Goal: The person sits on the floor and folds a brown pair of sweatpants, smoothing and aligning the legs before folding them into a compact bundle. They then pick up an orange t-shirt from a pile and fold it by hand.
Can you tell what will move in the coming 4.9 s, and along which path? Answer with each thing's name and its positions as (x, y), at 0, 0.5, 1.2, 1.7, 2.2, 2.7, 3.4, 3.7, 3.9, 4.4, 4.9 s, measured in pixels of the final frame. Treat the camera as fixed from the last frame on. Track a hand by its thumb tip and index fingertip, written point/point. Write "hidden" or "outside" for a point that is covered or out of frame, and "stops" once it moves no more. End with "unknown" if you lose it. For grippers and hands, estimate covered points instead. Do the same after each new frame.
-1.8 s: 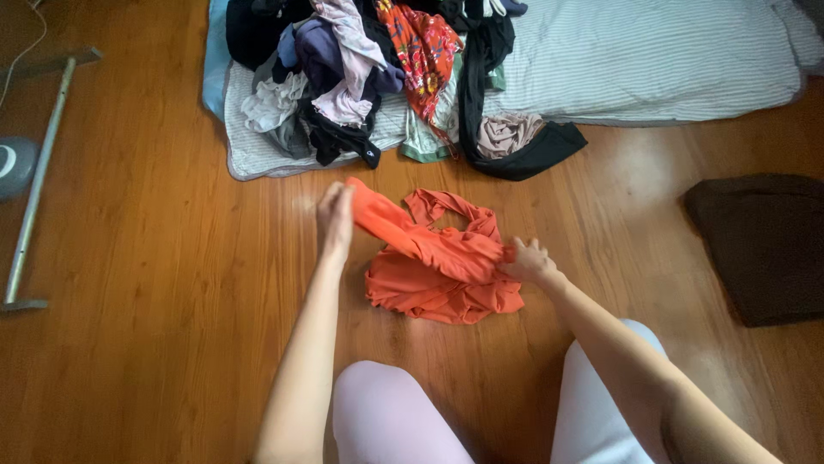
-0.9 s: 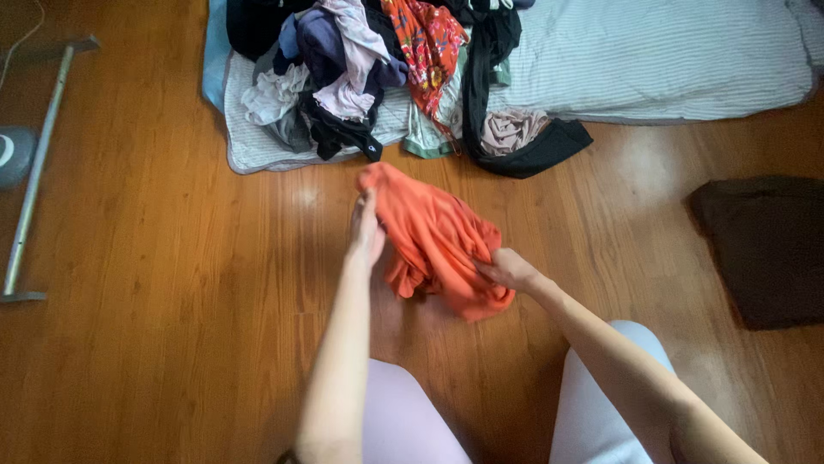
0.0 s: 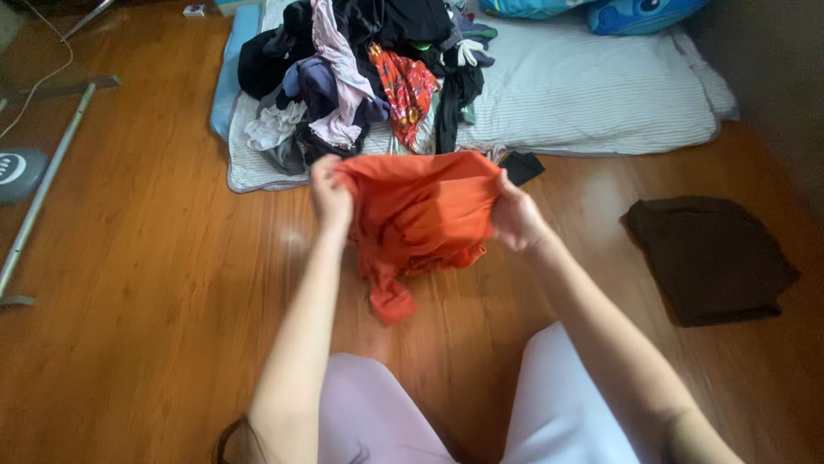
orange long-sleeve shirt: (418, 217) (441, 234) (436, 288) (454, 289) (435, 290) (431, 290) (435, 278) (434, 272) (439, 271) (452, 291) (438, 266)
left hand: (337, 181)/(334, 160) (432, 262)/(441, 258) (419, 242)/(423, 249) (432, 289)/(435, 291) (410, 257)/(415, 258) (412, 248)/(409, 248) (406, 227)/(407, 223) (408, 218)/(409, 218) (417, 218)/(427, 230) (451, 274)/(455, 264) (377, 231)/(389, 224)
right hand: (503, 170)/(466, 175) (499, 167)/(451, 169) (424, 265)/(420, 258) (431, 250)/(443, 262) (420, 254)/(420, 254) (432, 262)/(417, 259) (424, 233)/(423, 236) (415, 213)/(428, 220) (427, 210)/(437, 220) (437, 219)/(436, 227) (456, 224)/(453, 235)

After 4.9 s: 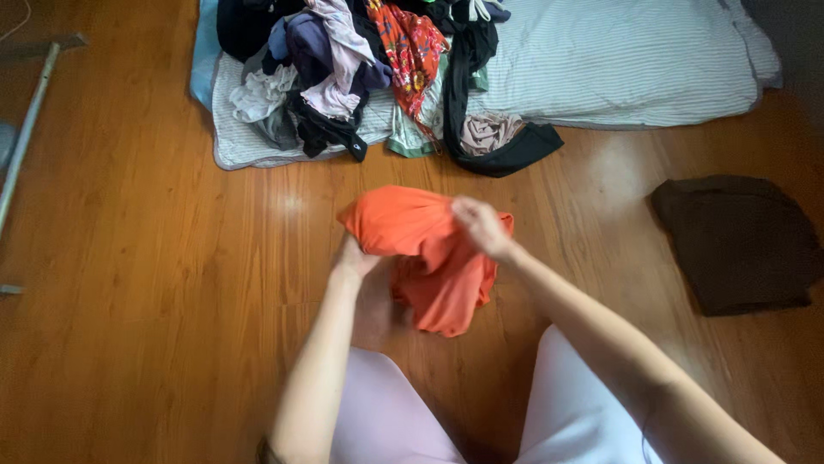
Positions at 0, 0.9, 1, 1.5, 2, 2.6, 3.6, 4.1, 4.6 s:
orange long-sleeve shirt: (435, 251) (451, 274) (452, 274) (466, 271) (463, 271) (449, 266) (445, 288) (389, 276) (440, 240)
left hand: (370, 215)/(383, 206) (427, 210)/(434, 205) (438, 232)/(441, 220) (458, 237)/(448, 226) (431, 283)/(425, 287) (464, 220)/(461, 202) (416, 214)/(425, 207) (284, 189)/(299, 179) (322, 271)/(321, 251)
right hand: (454, 208)/(451, 218) (439, 223)/(434, 230) (464, 200)/(446, 210) (471, 199)/(465, 205) (511, 249)/(520, 245) (462, 205)/(461, 199) (443, 242)/(441, 225) (431, 284)/(442, 266) (491, 195)/(487, 177)

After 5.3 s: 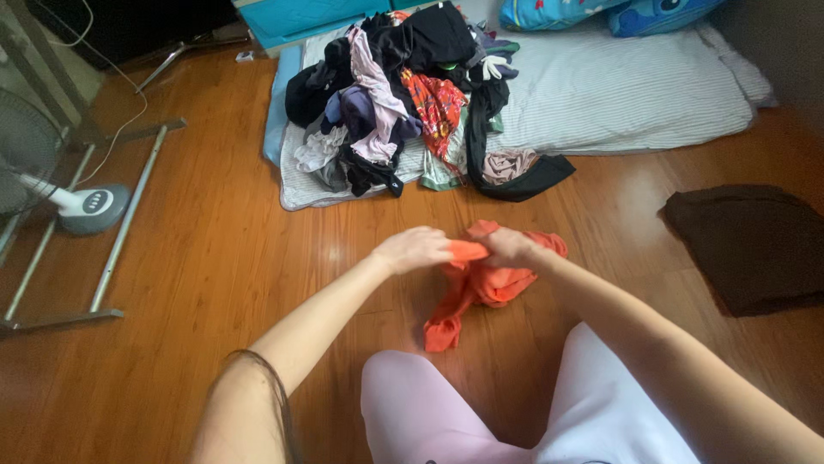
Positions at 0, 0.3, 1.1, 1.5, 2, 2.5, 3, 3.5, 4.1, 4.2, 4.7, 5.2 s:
orange long-sleeve shirt: (487, 277) (478, 275) (456, 250) (464, 244) (462, 257) (407, 269) (405, 261) (400, 258) (399, 253) (404, 262) (421, 258) (438, 238)
left hand: (434, 260)/(442, 259) (438, 262)/(440, 233) (376, 202)/(379, 213) (393, 244)/(385, 245) (402, 204)/(419, 203) (320, 217)/(331, 215) (309, 226)/(305, 222) (388, 228)/(389, 221) (361, 229)/(365, 218) (356, 233)/(356, 227) (363, 257)/(363, 245) (345, 236)/(346, 209)
right hand: (484, 263)/(468, 240) (473, 257)/(453, 237) (502, 232)/(504, 223) (504, 176)/(505, 175) (448, 269)/(439, 254) (437, 195)/(425, 196) (465, 193)/(459, 186) (415, 171)/(407, 162) (408, 168)/(402, 172) (418, 190)/(417, 189) (491, 195)/(494, 187) (554, 154)/(543, 137)

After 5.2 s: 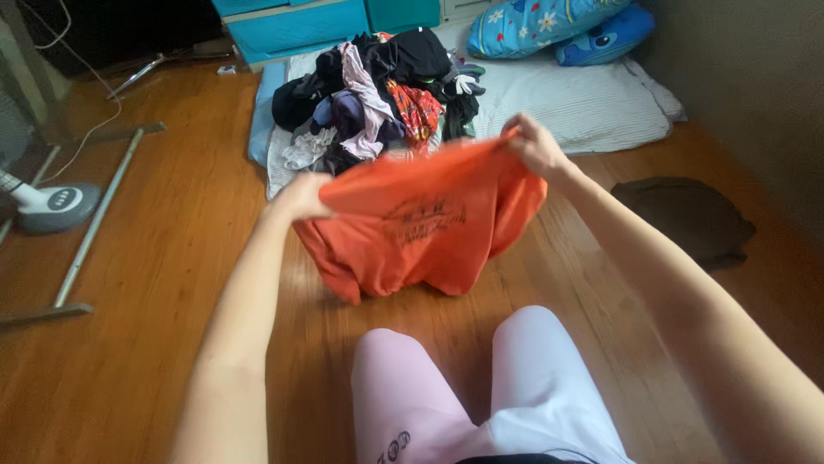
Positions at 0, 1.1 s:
orange long-sleeve shirt: (418, 219) (382, 140)
left hand: (335, 215)/(337, 192) (304, 227)/(305, 218)
right hand: (516, 148)/(506, 134) (476, 171)/(475, 169)

